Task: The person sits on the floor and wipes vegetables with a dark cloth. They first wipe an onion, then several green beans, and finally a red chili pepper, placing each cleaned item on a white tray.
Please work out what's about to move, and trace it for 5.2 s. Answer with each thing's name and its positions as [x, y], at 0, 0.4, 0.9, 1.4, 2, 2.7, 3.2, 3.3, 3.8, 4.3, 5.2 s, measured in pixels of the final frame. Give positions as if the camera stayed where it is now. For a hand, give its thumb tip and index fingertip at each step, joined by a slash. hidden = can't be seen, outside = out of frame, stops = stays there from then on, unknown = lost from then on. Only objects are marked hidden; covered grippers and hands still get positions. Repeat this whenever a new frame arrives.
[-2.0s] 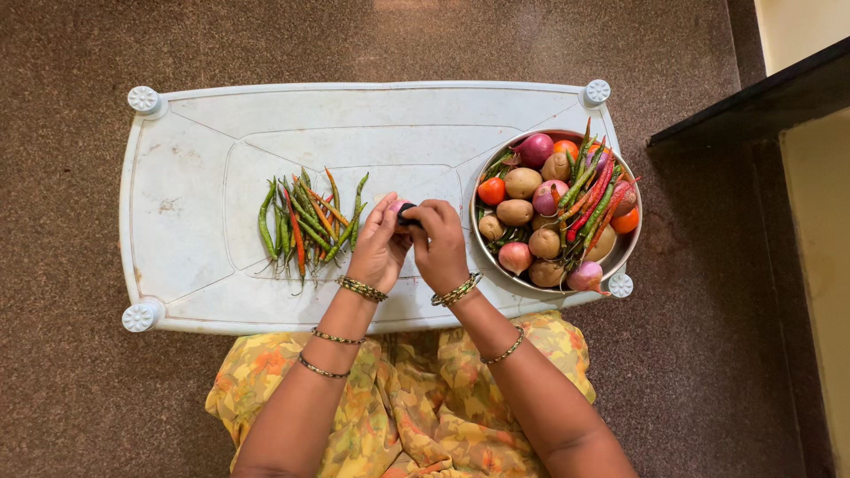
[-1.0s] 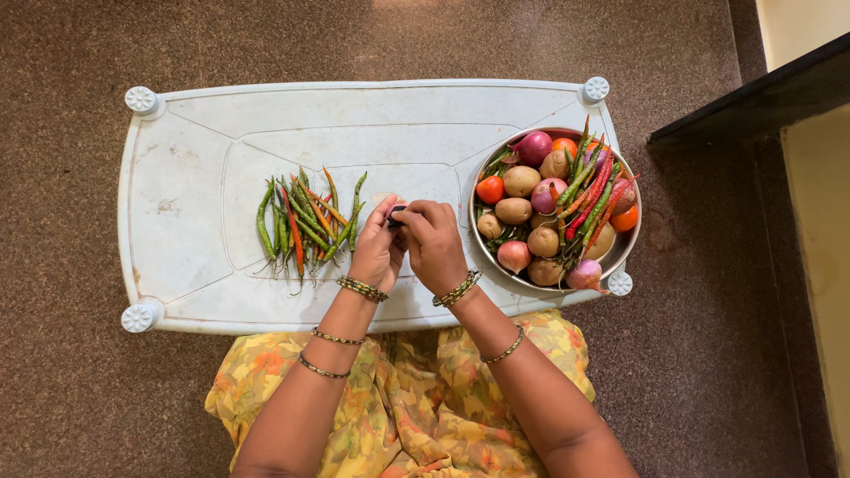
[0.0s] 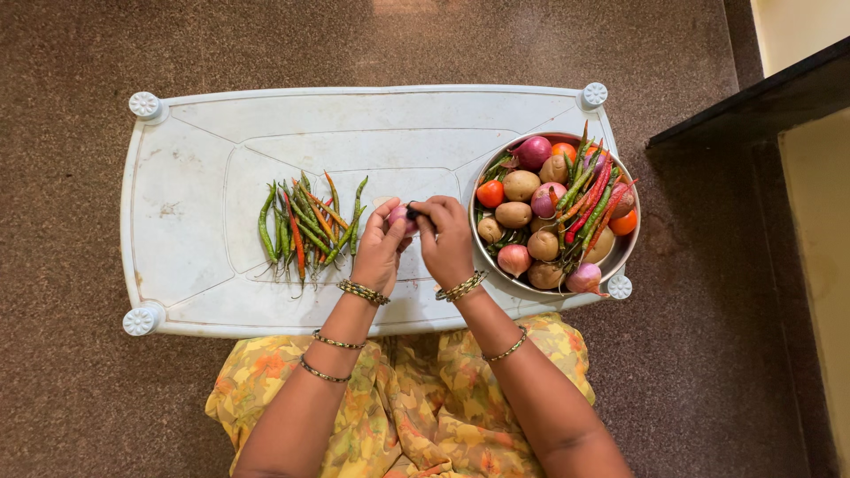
small pink onion: [401, 218] [398, 216] [411, 226] [396, 216] [386, 211] [405, 220] [387, 210] [385, 210] [397, 220] stops
small black cloth: [413, 212] [408, 212] [422, 207] [404, 215] [397, 223] [423, 213] [392, 224] [392, 226] [421, 222] [415, 213] [409, 208]
left hand: [400, 219]/[398, 202] [399, 221]/[399, 202] [413, 226]/[409, 205] [388, 213]/[399, 205] [374, 209]/[386, 202] [391, 217]/[400, 202] [377, 204]/[391, 205] [371, 206]/[386, 201] [384, 217]/[395, 204] [395, 221]/[392, 202] [394, 217]/[392, 200]
right hand: [421, 217]/[416, 206] [418, 216]/[412, 206] [431, 211]/[427, 205] [407, 225]/[406, 215] [408, 232]/[404, 222] [427, 214]/[423, 201] [403, 237]/[396, 226] [404, 237]/[397, 227] [423, 222]/[422, 211] [420, 216]/[416, 206] [418, 220]/[413, 206]

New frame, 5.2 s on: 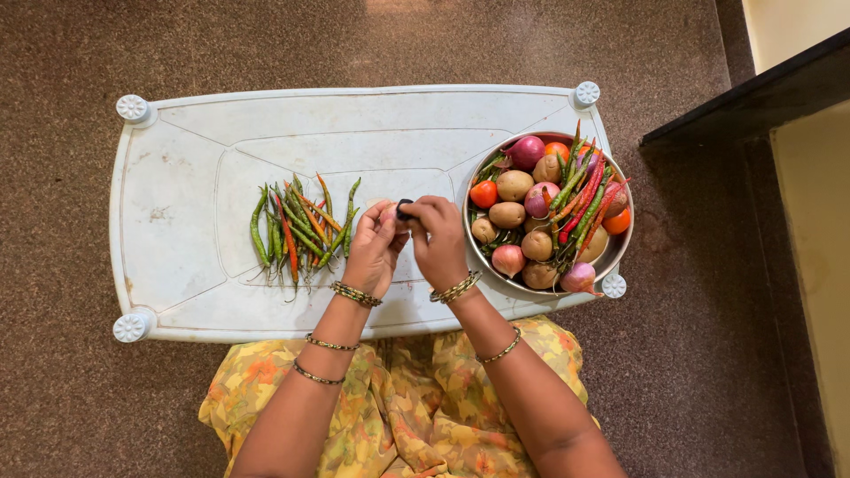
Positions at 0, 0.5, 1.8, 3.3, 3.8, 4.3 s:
small black cloth: [404, 210] [418, 206] [422, 213] [417, 219] [393, 222] [413, 218]
left hand: [389, 218]/[387, 202] [404, 230]/[403, 204] [396, 220]/[397, 202] [380, 217]/[392, 214] [374, 212]/[381, 197] [390, 221]/[385, 198]
right hand: [413, 221]/[407, 207] [429, 211]/[422, 203] [425, 212]/[422, 204] [419, 217]/[418, 204] [404, 234]/[394, 222] [417, 218]/[414, 207]

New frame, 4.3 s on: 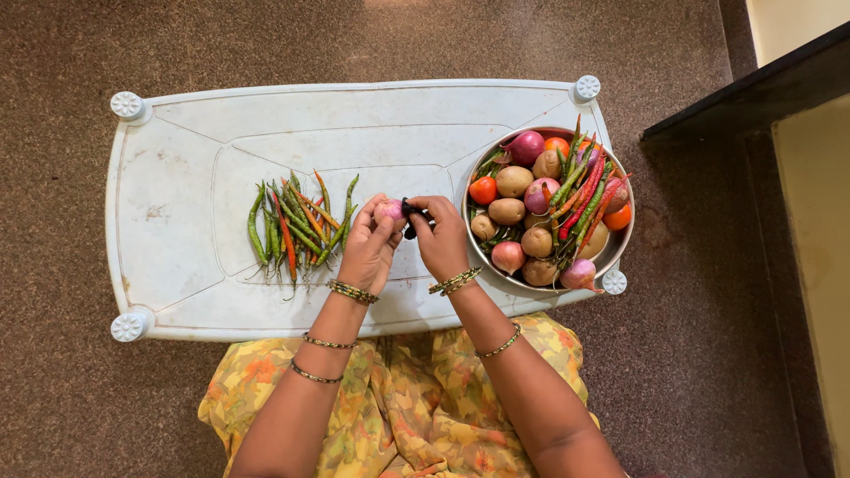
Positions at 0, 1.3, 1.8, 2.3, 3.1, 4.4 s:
small pink onion: [390, 214] [391, 216] [410, 222] [386, 215] [393, 218] [383, 214]
small black cloth: [410, 215] [400, 210] [419, 204] [393, 215] [412, 214] [391, 214]
left hand: [387, 218]/[382, 195] [403, 229]/[389, 195] [412, 235]/[407, 203] [378, 215]/[387, 200] [378, 214]/[392, 201] [396, 227]/[383, 195]
right hand: [414, 215]/[412, 204] [409, 217]/[402, 208] [430, 205]/[425, 197] [401, 226]/[394, 215] [416, 215]/[414, 205] [402, 225]/[391, 214]

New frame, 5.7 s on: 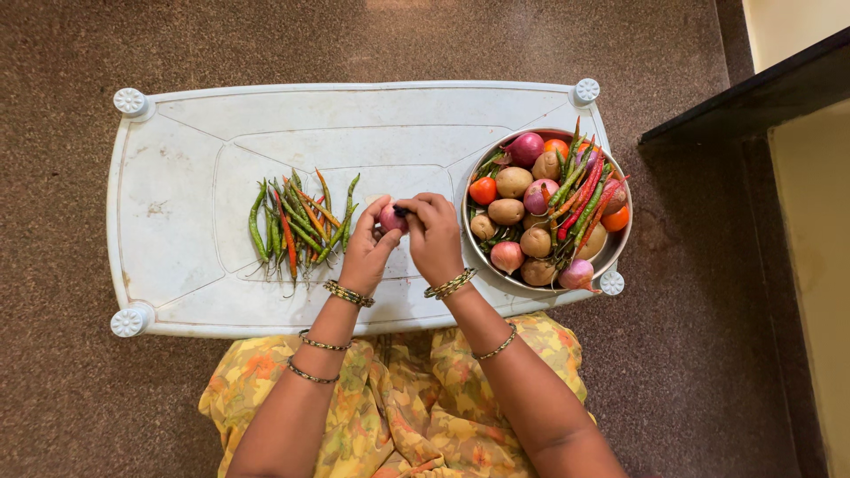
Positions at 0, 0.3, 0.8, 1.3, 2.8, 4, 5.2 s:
small pink onion: [392, 218] [404, 219] [387, 203] [401, 205] [407, 217] [409, 221] [395, 234]
small black cloth: [401, 211] [420, 207] [393, 217] [417, 212] [421, 207] [414, 207] [434, 196]
left hand: [399, 234]/[388, 200] [399, 230]/[394, 202] [379, 207]/[384, 194] [380, 205]/[394, 192] [404, 226]/[394, 199] [401, 225]/[395, 199] [411, 228]/[389, 210]
right hand: [411, 215]/[402, 204] [423, 207]/[417, 200] [398, 227]/[395, 217] [420, 212]/[418, 201] [425, 208]/[421, 198] [421, 210]/[416, 201] [438, 189]/[437, 181]

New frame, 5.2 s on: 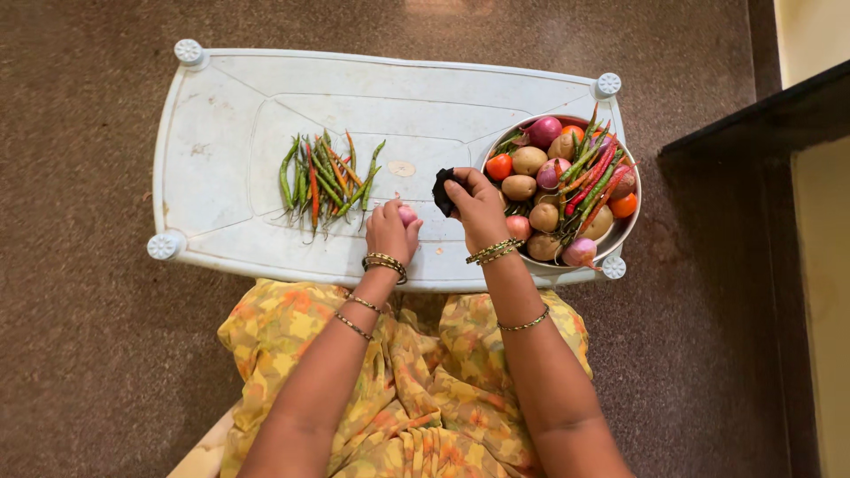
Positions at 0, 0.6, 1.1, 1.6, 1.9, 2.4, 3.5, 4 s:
small pink onion: [405, 215] [357, 248] stops
small black cloth: [444, 190] [447, 193] [449, 196] [439, 203] [436, 207] [428, 210] [578, 160] [554, 162]
pile of green and orange chilies: [321, 178] [315, 183] [307, 185] [298, 197] [286, 205] [281, 203] [298, 207] [298, 207]
left hand: [420, 223]/[400, 203] [377, 192]/[364, 186] [365, 195]/[353, 194] [337, 175]/[321, 170] [368, 206]/[369, 197] [336, 206]/[335, 202] [432, 221]/[421, 194] [455, 206]/[441, 173]
right hand: [448, 182]/[447, 175] [452, 184]/[451, 177] [454, 188]/[453, 179] [443, 196]/[441, 187] [441, 199]/[439, 191] [430, 202]/[428, 193] [596, 154]/[603, 146] [572, 157]/[576, 150]

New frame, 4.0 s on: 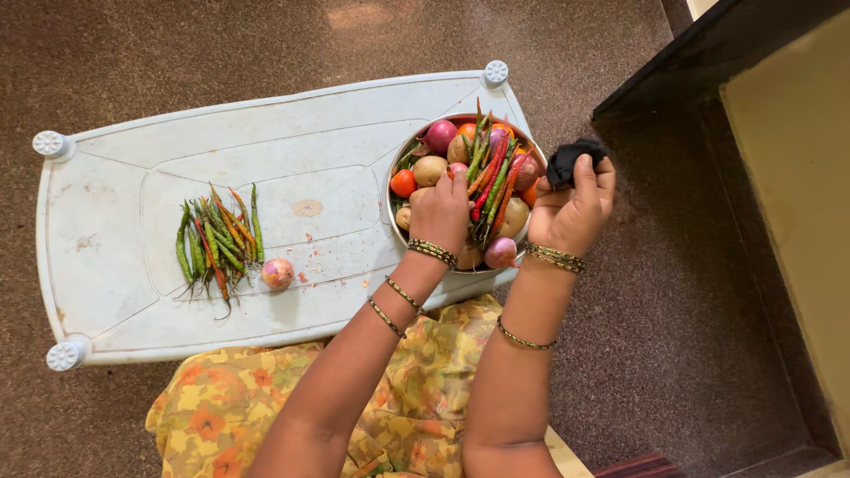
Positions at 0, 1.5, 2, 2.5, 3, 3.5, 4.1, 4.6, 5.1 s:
small black cloth: [571, 162] [433, 212] [480, 183] [485, 180] [436, 199] [444, 197] [436, 204] [467, 189] [463, 191]
pair of chilies, one green and one orange: hidden [428, 187] [462, 217] [462, 198] [426, 174] [439, 178] [428, 177] [457, 194] [450, 189]
left hand: [469, 202]/[457, 168] [424, 231]/[422, 232] [453, 247]/[443, 255] [448, 233]/[456, 241] [423, 213]/[430, 230] [431, 222]/[437, 234] [422, 223]/[421, 231] [447, 240]/[433, 245] [440, 228]/[442, 242]
right hand: [589, 158]/[594, 151] [420, 213]/[417, 202] [468, 174]/[461, 169] [484, 166]/[476, 160] [422, 196]/[415, 194] [435, 187]/[427, 181] [419, 203]/[416, 199] [454, 181]/[448, 183] [488, 165]/[453, 173]

